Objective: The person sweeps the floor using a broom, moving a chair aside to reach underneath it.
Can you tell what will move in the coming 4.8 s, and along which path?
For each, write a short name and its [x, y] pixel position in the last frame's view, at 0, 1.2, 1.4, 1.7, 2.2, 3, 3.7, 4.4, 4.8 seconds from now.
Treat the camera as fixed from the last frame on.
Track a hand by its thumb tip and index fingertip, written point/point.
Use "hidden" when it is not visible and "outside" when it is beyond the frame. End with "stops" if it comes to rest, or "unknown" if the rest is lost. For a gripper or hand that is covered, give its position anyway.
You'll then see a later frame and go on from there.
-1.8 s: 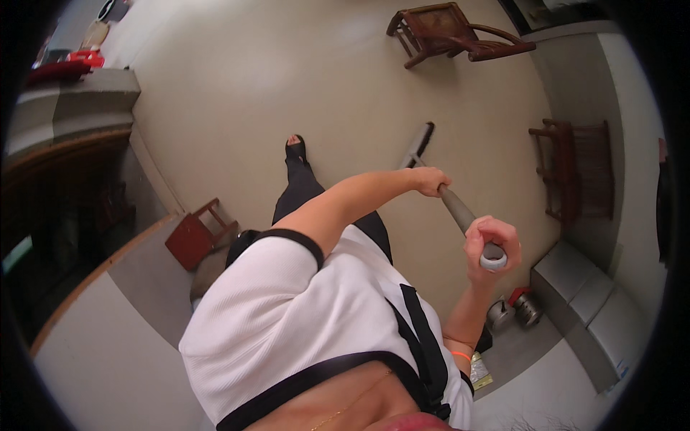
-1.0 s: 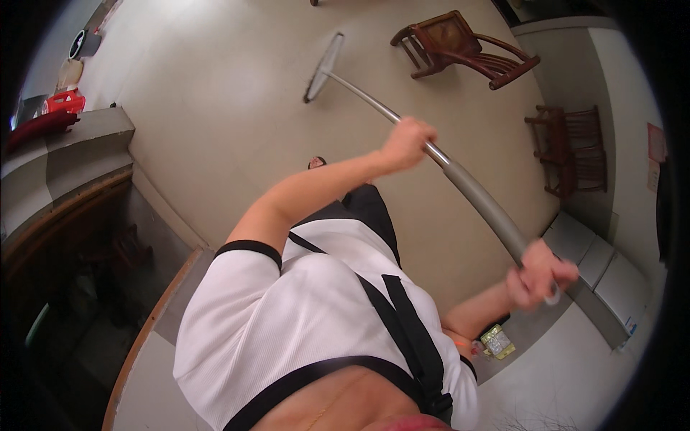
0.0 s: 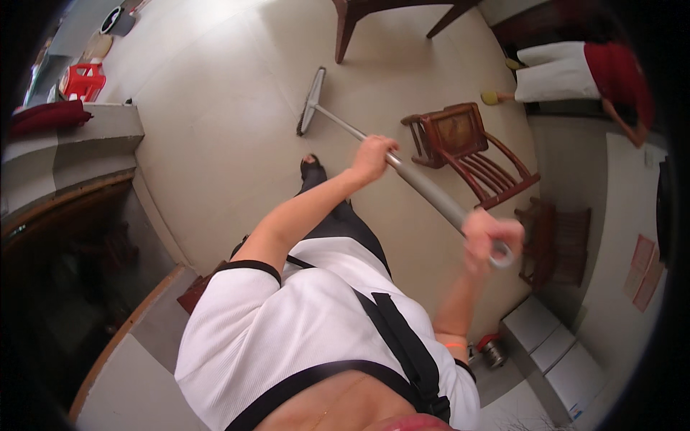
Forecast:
gray long-handled broom: [377, 150] [236, 59] [228, 101] [293, 193] [285, 159] [249, 99] outside [173, 39] [164, 112]
left hand: [387, 157]/[396, 152] [296, 66]/[290, 66] [272, 98]/[267, 113] [310, 189]/[315, 199] [301, 143]/[306, 150] [283, 93]/[279, 104] outside/[270, 1] [206, 52]/[207, 58] [200, 115]/[202, 117]
right hand: [476, 241]/[491, 236] outside outside [277, 127]/[267, 134] [263, 94]/[259, 98] outside outside outside [136, 60]/[135, 60]

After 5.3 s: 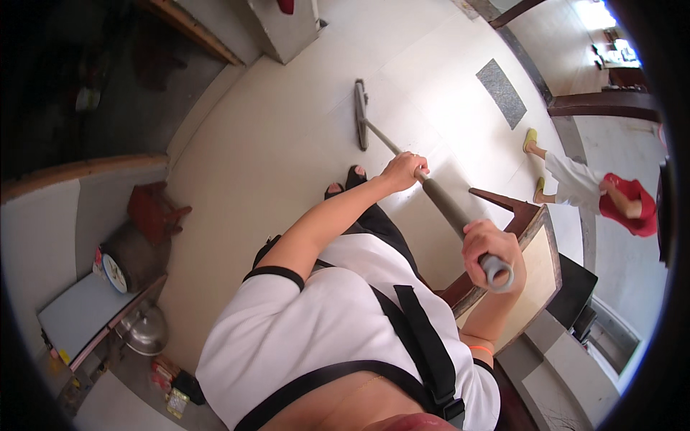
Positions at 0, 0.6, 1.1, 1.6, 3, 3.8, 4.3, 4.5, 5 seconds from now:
gray long-handled broom: [410, 165] [268, 145] [286, 68] [276, 40] [294, 64] [449, 34] [410, 62] [467, 66] [455, 43]
left hand: [424, 171]/[421, 172] [274, 151]/[273, 151] [301, 89]/[303, 88] [296, 70]/[295, 68] [299, 100]/[298, 100] [431, 69]/[437, 72] [390, 93]/[394, 94] [447, 96]/[453, 100] [424, 73]/[433, 75]
right hand: [472, 263]/[478, 261] [306, 157]/[307, 148] [331, 53]/[333, 50] [327, 28]/[332, 27] [352, 42]/[356, 41] [518, 51]/[529, 49] [480, 69]/[484, 70] [527, 83]/[533, 84] [527, 66]/[535, 67]

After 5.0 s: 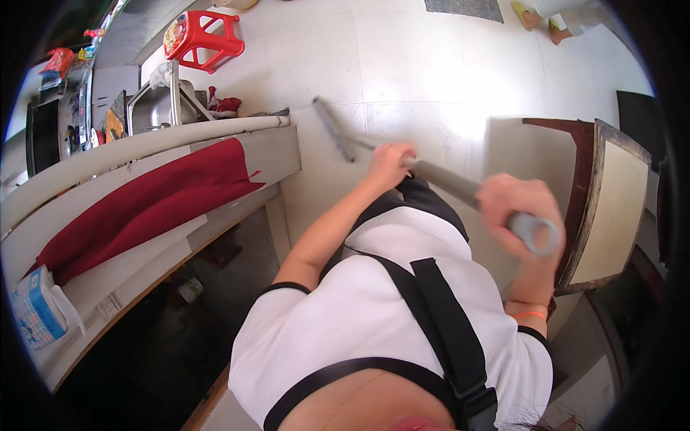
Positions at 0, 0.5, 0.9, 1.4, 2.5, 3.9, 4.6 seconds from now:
gray long-handled broom: [399, 158] [441, 159] [430, 137] [322, 135] [234, 32] [300, 28] outside
left hand: [402, 162]/[411, 157] [447, 164]/[451, 162] [446, 140]/[446, 138] [343, 136]/[343, 135] [267, 39]/[268, 35] [329, 48]/[331, 45] [462, 8]/[464, 6]
right hand: [486, 231]/[496, 226] [517, 216]/[522, 215] [521, 254]/[530, 250] [366, 128]/[370, 123] outside outside outside

